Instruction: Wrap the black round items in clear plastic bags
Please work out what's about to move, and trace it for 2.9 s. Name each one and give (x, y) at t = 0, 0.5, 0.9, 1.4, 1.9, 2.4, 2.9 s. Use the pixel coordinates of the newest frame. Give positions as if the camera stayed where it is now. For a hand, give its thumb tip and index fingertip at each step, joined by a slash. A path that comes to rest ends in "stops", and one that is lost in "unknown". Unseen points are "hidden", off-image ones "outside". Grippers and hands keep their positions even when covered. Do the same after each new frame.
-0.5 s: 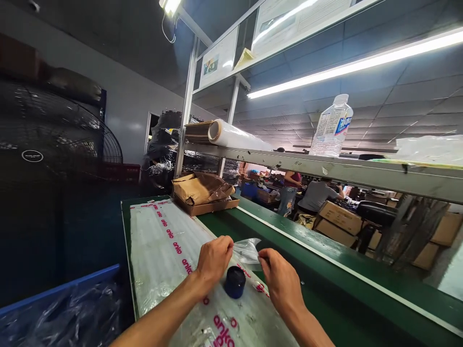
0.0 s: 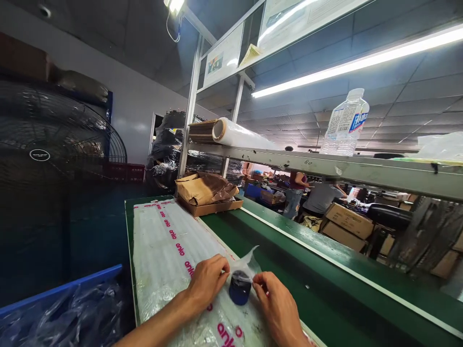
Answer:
clear plastic bag: (244, 269) (243, 275) (244, 268) (252, 285) (246, 292) (247, 305) (261, 312)
black and blue round item: (239, 287) (241, 287) (241, 278) (250, 294) (246, 300) (246, 308) (257, 313)
left hand: (222, 273)/(228, 277) (225, 286)/(227, 296) (231, 281)/(233, 281) unknown
right hand: (258, 284)/(253, 287) (262, 305)/(250, 305) (254, 285)/(248, 290) (275, 269)/(271, 275) (254, 302)/(244, 283) (259, 315)/(252, 314) (262, 322)/(264, 288)

